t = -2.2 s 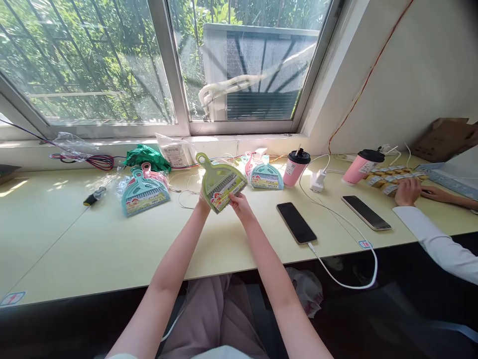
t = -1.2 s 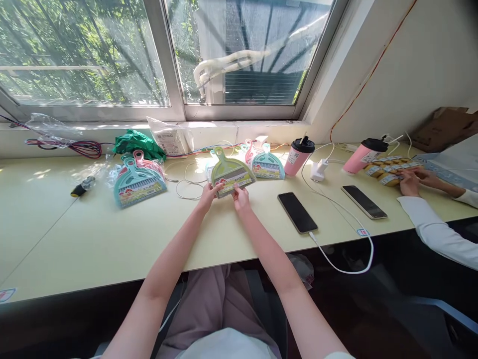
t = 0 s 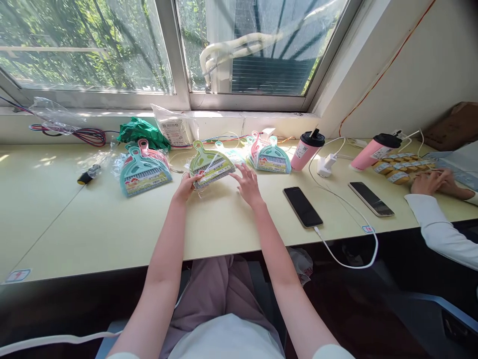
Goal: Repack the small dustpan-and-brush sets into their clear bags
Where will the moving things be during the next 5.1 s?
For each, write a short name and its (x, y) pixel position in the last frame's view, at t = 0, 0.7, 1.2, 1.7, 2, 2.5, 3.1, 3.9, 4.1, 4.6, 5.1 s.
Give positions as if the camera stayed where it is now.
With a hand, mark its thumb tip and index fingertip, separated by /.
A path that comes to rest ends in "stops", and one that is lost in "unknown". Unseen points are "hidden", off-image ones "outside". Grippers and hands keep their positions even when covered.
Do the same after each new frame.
green bagged dustpan set: (210, 166) (224, 169) (227, 171) (231, 166) (217, 165) (144, 179) (144, 176) (162, 188) stops
left hand: (203, 176)/(199, 171) (218, 181)/(216, 176) (222, 183)/(221, 175) (224, 179)/(214, 166) (207, 175)/(206, 176) (133, 184)/(101, 178) (153, 175)/(144, 161) (234, 175)/(234, 175) (230, 173)/(228, 174) stops
right hand: (238, 184)/(228, 177) (245, 170)/(244, 173) (247, 173)/(248, 168) (251, 172)/(249, 170) (237, 174)/(237, 171) (170, 183)/(172, 178) (293, 202)/(317, 194) (291, 202)/(306, 195) (304, 198)/(314, 191) (316, 193)/(302, 197) (311, 195)/(298, 199)

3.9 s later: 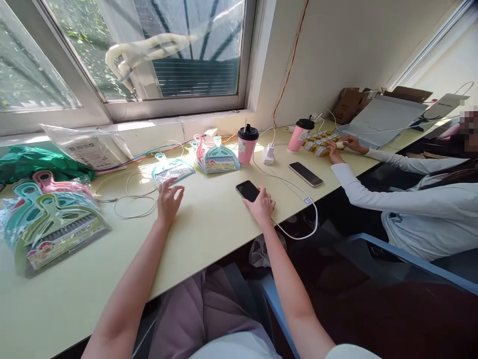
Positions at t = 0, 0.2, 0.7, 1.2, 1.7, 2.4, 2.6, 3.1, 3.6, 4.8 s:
left hand: (180, 190)/(181, 189) (176, 188)/(175, 190) (177, 186)/(174, 188) (174, 189)/(176, 189) (173, 189)/(173, 186) stops
right hand: (245, 200)/(256, 189) (253, 193)/(261, 184) (262, 186)/(254, 191) (258, 188)/(251, 195) (262, 184)/(255, 183) (257, 171)/(253, 186) (258, 170)/(251, 181) (256, 171)/(250, 178) (255, 171)/(250, 178) (244, 168)/(239, 177)

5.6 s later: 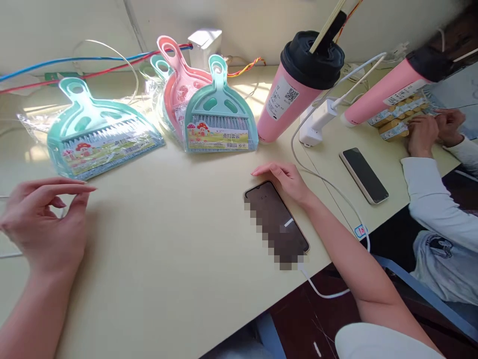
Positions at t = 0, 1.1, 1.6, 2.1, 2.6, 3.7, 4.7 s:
teal dustpan: (105, 135) (108, 140) (109, 197) (109, 193) (100, 193) (87, 175) (107, 217)
small teal brush: (99, 124) (103, 134) (107, 189) (106, 185) (101, 186) (81, 166) (99, 217)
colorful paper label: (110, 149) (110, 157) (94, 227) (93, 229) (70, 241) (56, 220) (91, 272)
clear plastic bag: (105, 140) (93, 153) (81, 225) (70, 230) (38, 251) outside hidden
left hand: (90, 191)/(90, 183) outside/(13, 194) (20, 208)/(25, 197) outside/(29, 191) (17, 217)/(19, 167) outside/(3, 188) outside
right hand: (273, 165)/(256, 177) (69, 193)/(69, 168) (72, 248)/(72, 239) (96, 229)/(99, 228) (64, 247)/(87, 243) (89, 209)/(108, 205) (117, 236)/(123, 208)

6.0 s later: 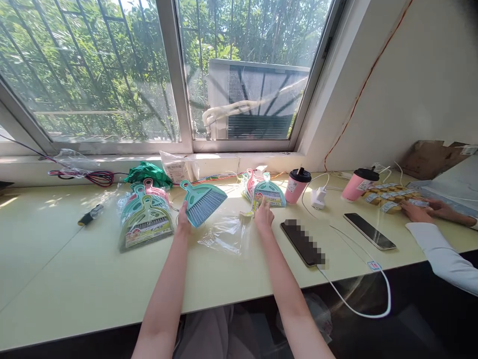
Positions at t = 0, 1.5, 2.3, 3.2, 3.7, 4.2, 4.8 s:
teal dustpan: hidden (210, 217) (206, 209) (232, 218) (233, 221) (219, 205) (224, 207)
small teal brush: hidden (256, 220) (280, 197) (232, 219) (233, 222) (219, 206) (223, 207)
colorful paper label: (250, 213) (248, 215) (248, 215) hidden hidden (258, 216) (234, 213)
right hand: (256, 209)/(259, 200) (258, 205)/(257, 209) (297, 196)/(295, 192) (236, 203)/(237, 205) (236, 205)/(239, 208) (256, 213)/(258, 210) (246, 209)/(246, 203)

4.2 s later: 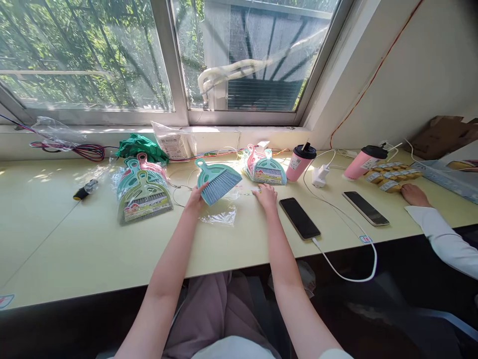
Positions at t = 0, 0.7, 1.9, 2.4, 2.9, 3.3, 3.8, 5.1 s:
teal dustpan: (217, 182) (223, 183) (219, 176) (225, 178) (228, 180) (234, 178) (256, 170) (229, 192)
small teal brush: (217, 182) (222, 183) (218, 174) (224, 176) (226, 177) (233, 175) (255, 167) (227, 191)
colorful paper label: (258, 192) (233, 189) (225, 181) (231, 183) (233, 186) (240, 182) (256, 177) (235, 195)
clear plastic bag: (220, 212) (220, 212) (220, 212) (220, 212) (220, 212) (220, 212) (229, 204) (181, 185)
left hand: (210, 182)/(209, 182) (217, 186)/(217, 181) (218, 186)/(214, 178) (223, 191)/(220, 178) (225, 193)/(220, 178) (223, 182)/(220, 173) (234, 215)/(224, 207) (197, 194)/(200, 189)
right hand: (255, 190)/(257, 187) (245, 185)/(245, 180) (231, 183)/(235, 179) (235, 184)/(238, 182) (234, 186)/(238, 185) (240, 184)/(244, 183) (252, 178)/(256, 180) (235, 195)/(242, 191)

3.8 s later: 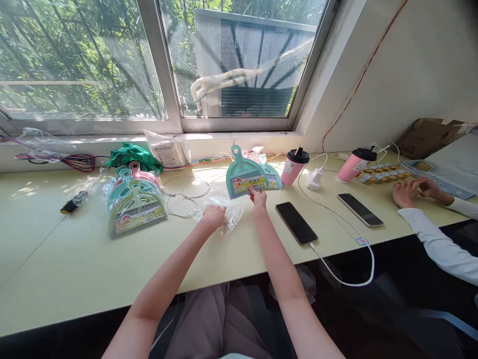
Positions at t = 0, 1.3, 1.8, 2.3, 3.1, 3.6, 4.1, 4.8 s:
teal dustpan: (251, 176) (224, 199) (224, 204) (223, 207) (214, 202) (213, 195) (224, 187) (224, 186)
small teal brush: (249, 173) (222, 198) (223, 203) (221, 206) (213, 200) (211, 192) (222, 184) (222, 183)
colorful paper label: (250, 183) (232, 201) (232, 204) (232, 206) (224, 203) (220, 201) (229, 193) (230, 193)
clear plastic bag: (223, 213) (174, 196) (173, 195) (170, 195) (174, 198) (188, 199) (193, 195) (186, 194)
left hand: (230, 223)/(220, 215) (192, 202)/(195, 197) (193, 200)/(195, 200) (187, 202)/(190, 208) (190, 191)/(193, 192) (190, 186)/(196, 180) (206, 202)/(211, 187) (169, 186)/(198, 178)
right hand: (247, 184)/(252, 186) (230, 202)/(237, 198) (231, 205)/(236, 200) (229, 207)/(234, 203) (223, 204)/(228, 200) (219, 200)/(225, 199) (228, 193)/(233, 194) (228, 194)/(233, 194)

